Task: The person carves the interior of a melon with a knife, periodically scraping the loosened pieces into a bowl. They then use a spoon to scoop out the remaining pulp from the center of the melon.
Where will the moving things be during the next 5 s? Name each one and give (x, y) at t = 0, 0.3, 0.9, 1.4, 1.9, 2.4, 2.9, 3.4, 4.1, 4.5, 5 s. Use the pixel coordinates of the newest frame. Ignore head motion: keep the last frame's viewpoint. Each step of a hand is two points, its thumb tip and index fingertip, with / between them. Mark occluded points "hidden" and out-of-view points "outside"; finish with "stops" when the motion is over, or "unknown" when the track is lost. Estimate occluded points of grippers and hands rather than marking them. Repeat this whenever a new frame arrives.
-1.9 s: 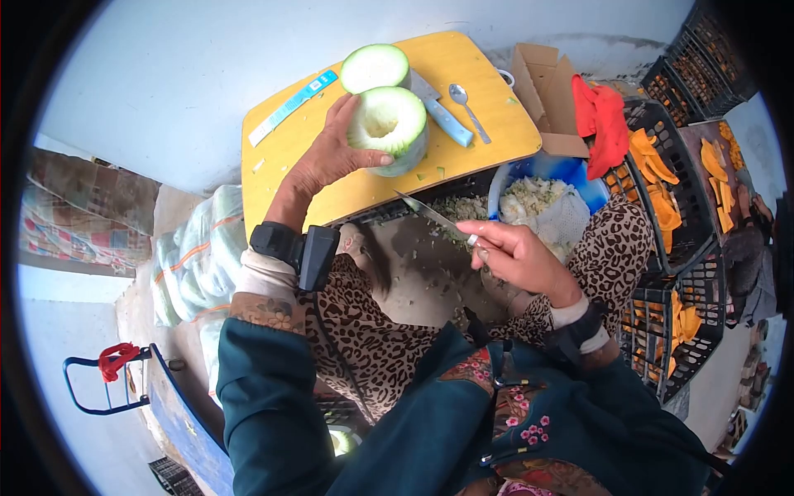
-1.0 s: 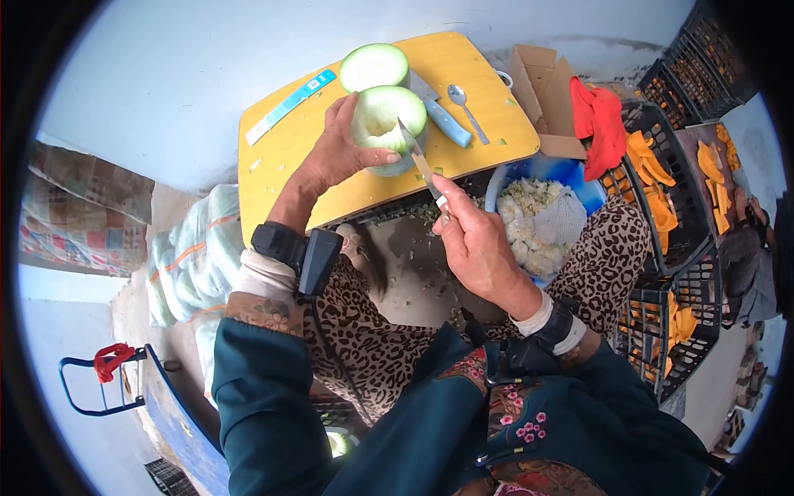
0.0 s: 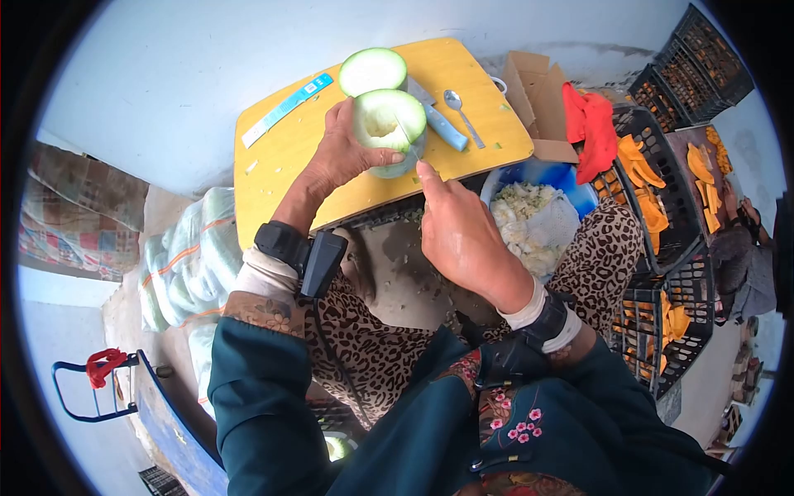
hollowed green melon half: (390, 130) (390, 130) (406, 131) (389, 131) stops
small white-handled knife: (419, 160) (414, 142) (442, 185) (450, 182) (429, 174) (427, 169) (419, 151) (429, 189) (432, 171) (432, 177) (432, 180)
left hand: (409, 162)/(374, 100) (409, 161)/(369, 100) (413, 169)/(364, 93) (403, 155)/(369, 104) (400, 166)/(372, 98) (402, 165)/(371, 99) (402, 163)/(373, 98) (401, 163)/(372, 99) (404, 158)/(361, 98) stops
right hand: (431, 216)/(431, 166) (434, 185)/(426, 147) (467, 244)/(458, 194) (472, 233)/(465, 187) (447, 216)/(440, 176) (440, 218)/(438, 173) (431, 203)/(432, 154) (443, 233)/(439, 191) (451, 220)/(443, 179) (450, 226)/(444, 182) (449, 228)/(443, 184)

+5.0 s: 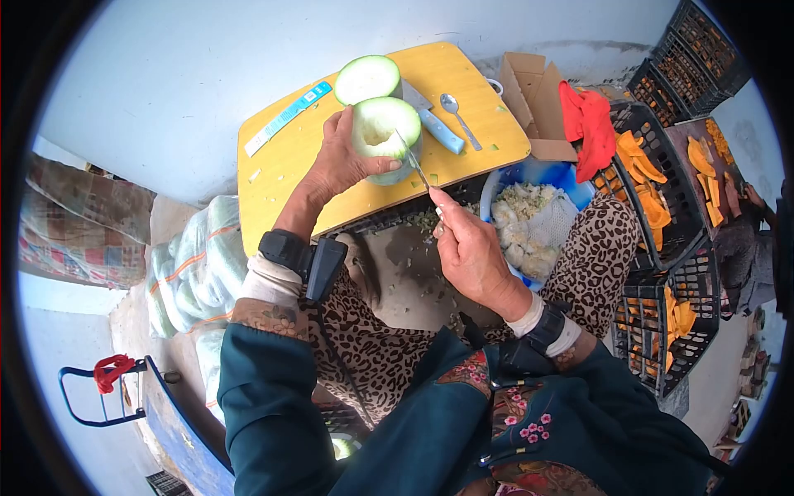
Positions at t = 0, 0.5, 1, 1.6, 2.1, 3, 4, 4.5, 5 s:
small white-handled knife: (427, 184) (419, 169) (418, 169) (423, 169) (438, 177) (429, 176) (429, 188) (474, 201) (446, 193)
right hand: (445, 230)/(437, 187) (433, 217)/(428, 176) (430, 218)/(425, 171) (442, 222)/(437, 180) (461, 221)/(452, 182) (447, 216)/(439, 179) (444, 224)/(437, 187) (486, 227)/(483, 194) (457, 238)/(455, 196)

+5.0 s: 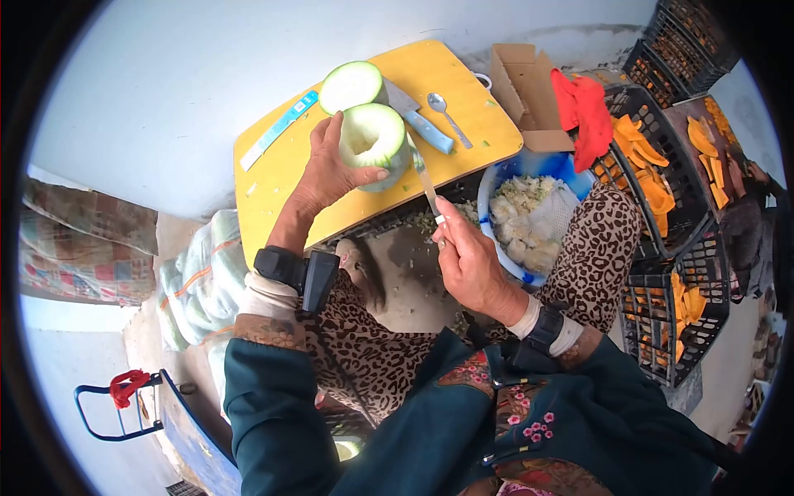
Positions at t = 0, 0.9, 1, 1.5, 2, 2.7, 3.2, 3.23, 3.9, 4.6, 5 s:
small white-handled knife: (432, 197) (413, 193) (411, 195) (396, 158) (409, 194) (408, 175) (408, 174) (408, 175) (412, 180) (408, 178) (401, 166)
right hand: (446, 242)/(441, 200) (431, 248)/(425, 198) (426, 249)/(421, 196) (412, 204)/(406, 161) (435, 252)/(425, 203) (437, 208)/(425, 174) (432, 213)/(421, 176) (432, 213)/(421, 176) (435, 222)/(426, 181) (430, 232)/(423, 183) (419, 218)/(413, 169)

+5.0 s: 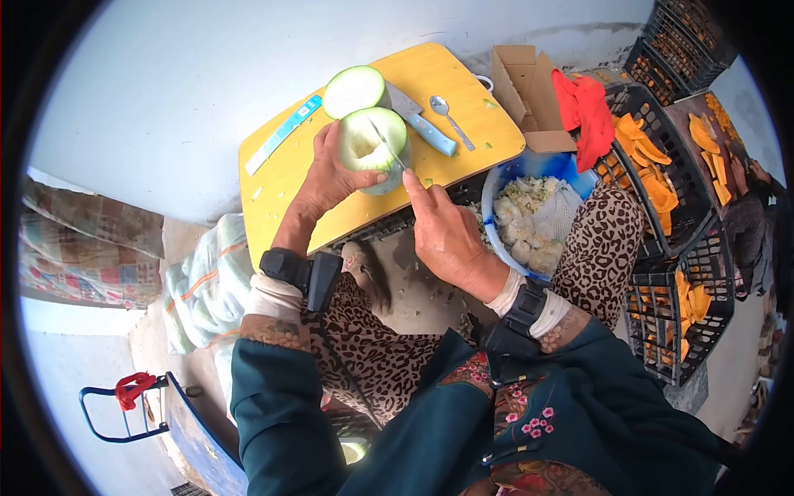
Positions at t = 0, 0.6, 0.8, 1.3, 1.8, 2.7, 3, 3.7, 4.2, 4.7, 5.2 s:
small white-handled knife: (403, 169) (416, 187) (417, 195) (435, 205) (429, 196) (429, 202) (429, 202) (416, 185) (416, 185) (450, 198) (455, 193)
right hand: (422, 220)/(415, 172) (434, 239)/(427, 190) (438, 246)/(430, 199) (464, 233)/(445, 206) (458, 231)/(442, 195) (452, 243)/(441, 202) (452, 244)/(441, 203) (435, 230)/(427, 185) (437, 220)/(428, 188) (473, 235)/(464, 199) (474, 228)/(467, 191)

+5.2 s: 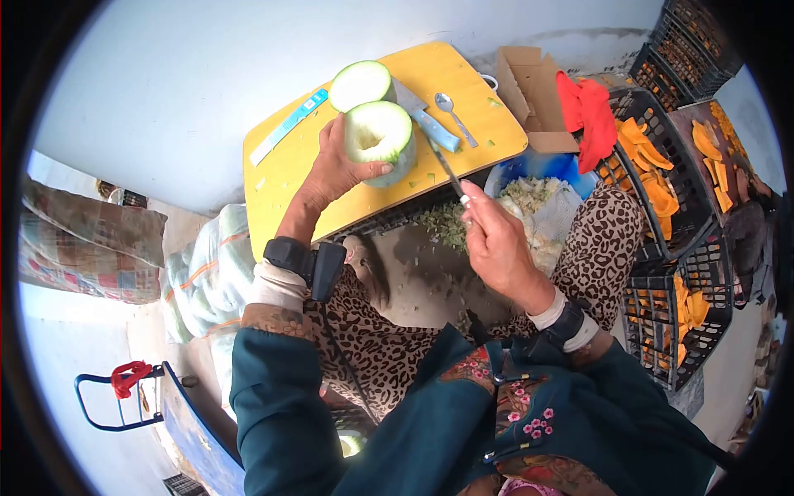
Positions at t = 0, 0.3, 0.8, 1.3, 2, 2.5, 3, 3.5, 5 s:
small white-handled knife: (457, 186) (421, 181) (421, 183) (419, 179) (400, 160) (453, 244) (414, 169) (412, 173) (406, 164)
right hand: (475, 221)/(468, 184) (444, 226)/(434, 184) (445, 230)/(434, 188) (441, 231)/(432, 185) (421, 206)/(413, 160) (475, 271)/(459, 239) (435, 210)/(427, 172) (434, 215)/(425, 178) (426, 213)/(418, 170)

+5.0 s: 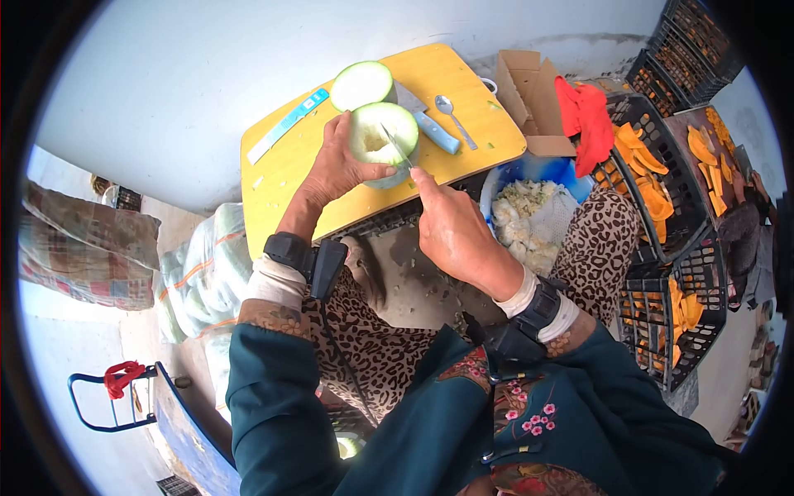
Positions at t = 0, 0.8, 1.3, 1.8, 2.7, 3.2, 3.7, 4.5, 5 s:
small white-handled knife: (409, 165) (465, 180) (461, 189) (474, 207) (466, 203) (417, 184) (414, 185) (418, 180) (423, 174)
left hand: (395, 172)/(356, 109) (391, 171)/(349, 110) (383, 168)/(348, 106) (425, 208)/(429, 194) (413, 236)/(412, 220) (389, 184)/(336, 121) (395, 182)/(350, 116) (411, 179)/(348, 117) (401, 171)/(334, 124)
right hand: (428, 214)/(421, 171) (481, 223)/(472, 185) (475, 230)/(469, 191) (502, 252)/(488, 211) (484, 240)/(476, 204) (440, 221)/(429, 187) (436, 226)/(424, 191) (435, 235)/(433, 185) (444, 223)/(437, 179)

